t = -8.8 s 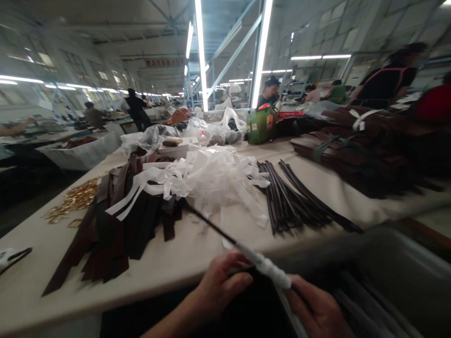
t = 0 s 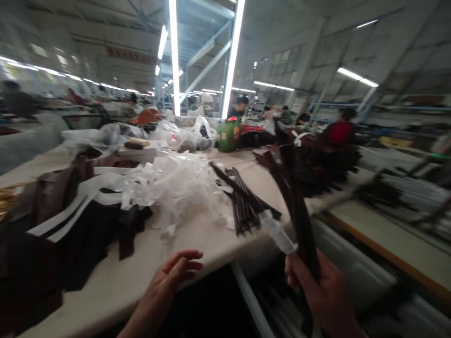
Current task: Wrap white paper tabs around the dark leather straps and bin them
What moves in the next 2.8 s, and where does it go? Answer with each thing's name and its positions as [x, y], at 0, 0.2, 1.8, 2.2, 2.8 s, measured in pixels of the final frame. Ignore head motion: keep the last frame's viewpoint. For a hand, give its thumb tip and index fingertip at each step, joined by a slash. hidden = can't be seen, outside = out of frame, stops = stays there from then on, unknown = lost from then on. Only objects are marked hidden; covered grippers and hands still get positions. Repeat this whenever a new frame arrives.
white paper sleeve: [278, 233] [367, 273] hidden hidden hidden
dark leather strap: [271, 225] [359, 263] hidden hidden hidden
bunch of dark leather straps: [300, 221] [391, 263] hidden hidden [212, 250]
left hand: [188, 256]/[197, 256] [184, 255]/[185, 253] [164, 223]/[164, 229] [172, 223]/[166, 223] [173, 232]/[170, 234]
right hand: [291, 255]/[292, 268] [374, 299]/[377, 313] unknown

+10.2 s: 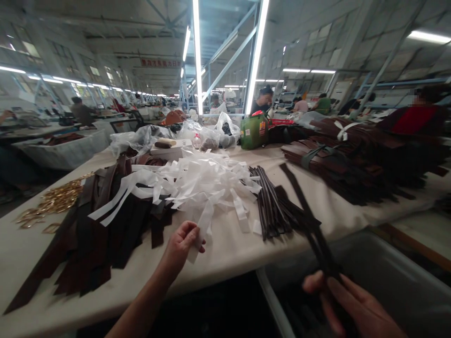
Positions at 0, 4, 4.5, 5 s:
white paper sleeve: [202, 225] [199, 232] [202, 243] [209, 264]
dark leather strap: hidden [207, 245] [206, 252] [207, 261]
left hand: [201, 227]/[197, 231] [206, 240]/[215, 238] [201, 241]/[209, 235] [201, 243]/[217, 248]

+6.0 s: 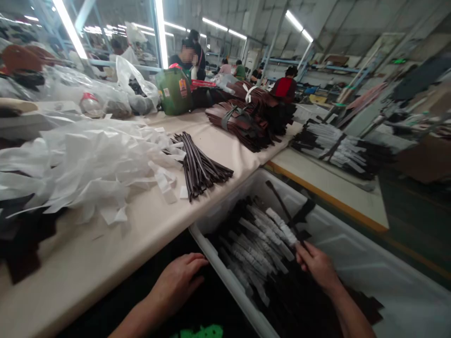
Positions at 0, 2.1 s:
left hand: [197, 279]/[209, 267] [141, 219]/[147, 217]

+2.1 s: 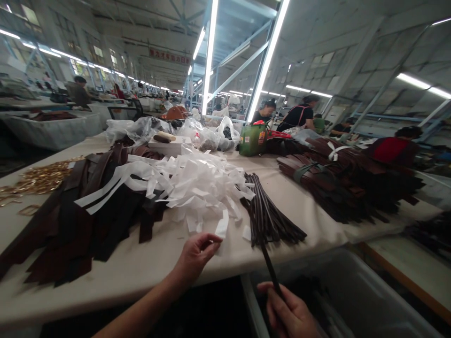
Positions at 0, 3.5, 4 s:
white paper sleeve: [221, 228] [209, 248] [222, 264]
left hand: [220, 244]/[221, 244] [226, 272]/[234, 270] [225, 263]/[230, 253]

